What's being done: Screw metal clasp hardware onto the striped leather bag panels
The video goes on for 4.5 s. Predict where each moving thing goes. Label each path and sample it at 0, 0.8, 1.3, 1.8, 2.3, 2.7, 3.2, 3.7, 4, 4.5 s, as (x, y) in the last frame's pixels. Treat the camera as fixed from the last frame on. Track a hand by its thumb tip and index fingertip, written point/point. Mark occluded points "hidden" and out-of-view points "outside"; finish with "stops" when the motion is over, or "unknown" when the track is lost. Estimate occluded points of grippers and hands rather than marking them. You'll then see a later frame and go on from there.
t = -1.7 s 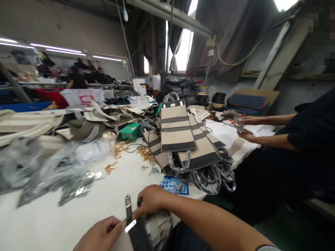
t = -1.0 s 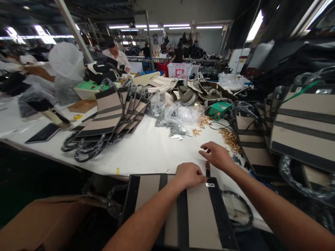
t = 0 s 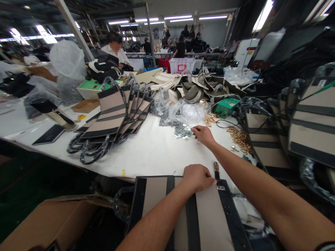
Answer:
striped beige and black bag panel: (182, 215) (186, 209) (187, 210) (187, 210) (186, 209) stops
small silver clasp plate: (193, 130) (247, 215) (232, 211) (231, 212) (231, 210) (232, 212) (231, 211) stops
right hand: (192, 129)/(191, 133) (252, 215)/(242, 209) (234, 208)/(225, 204) (233, 207)/(226, 208) (233, 214)/(226, 205) (235, 218)/(230, 209) (235, 217)/(228, 212) (233, 217)/(226, 206) (233, 216)/(227, 204) (233, 214)/(229, 208)

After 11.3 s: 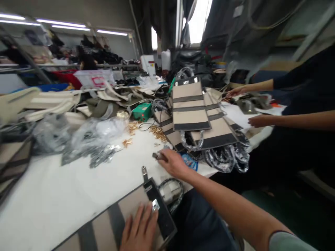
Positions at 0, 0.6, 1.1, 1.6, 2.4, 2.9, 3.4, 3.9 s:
striped beige and black bag panel: (113, 229) (120, 240) (120, 241) (119, 242) (120, 241) (119, 243) stops
tape-wrapped hand tool: (163, 158) (164, 186) (159, 192) (161, 191) (161, 191) (157, 193) (147, 201) (141, 204)
left hand: (151, 233)/(159, 210) (171, 236)/(164, 207) (170, 233)/(164, 206) (169, 234)/(164, 207) (170, 237)/(164, 206) (170, 236)/(164, 206) stops
right hand: (160, 161)/(158, 155) (163, 165)/(169, 174) (152, 182)/(161, 189) (158, 174)/(167, 183) (161, 172)/(168, 179) (148, 185)/(158, 192) (135, 200)/(147, 203) (126, 211)/(139, 213)

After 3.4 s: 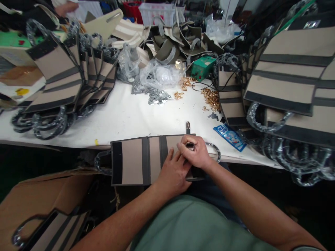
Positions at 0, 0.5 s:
right hand: (180, 141)/(188, 148) (173, 144)/(182, 151)

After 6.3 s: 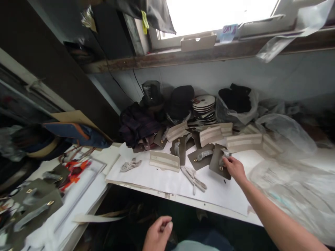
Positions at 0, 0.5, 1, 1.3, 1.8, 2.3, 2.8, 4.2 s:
olive flap panel with wrapped handle: (221, 162) (182, 176) (151, 189) (159, 195) (165, 186) (172, 193) (170, 189) (176, 192)
right hand: (223, 158)/(224, 165) (191, 176)/(190, 174) (174, 199)/(174, 196) (178, 201)/(175, 200) (181, 193)/(180, 193) (193, 209)/(191, 210) (168, 182)/(167, 180) (170, 180)/(172, 182)

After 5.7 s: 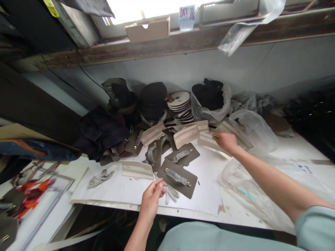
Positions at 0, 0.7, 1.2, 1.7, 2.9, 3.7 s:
olive flap panel with wrapped handle: (214, 143) (130, 195) (120, 209) (126, 221) (139, 193) (156, 167)
left hand: (162, 182)/(162, 180) (137, 187)/(143, 182) (137, 194)/(144, 185) (136, 191)/(143, 183) (146, 184)/(151, 179) (152, 179)/(150, 178)
right hand: (213, 137)/(213, 138) (146, 205)/(142, 206) (142, 187)/(140, 183) (143, 188)/(146, 187) (162, 185)/(161, 183) (161, 190)/(160, 185)

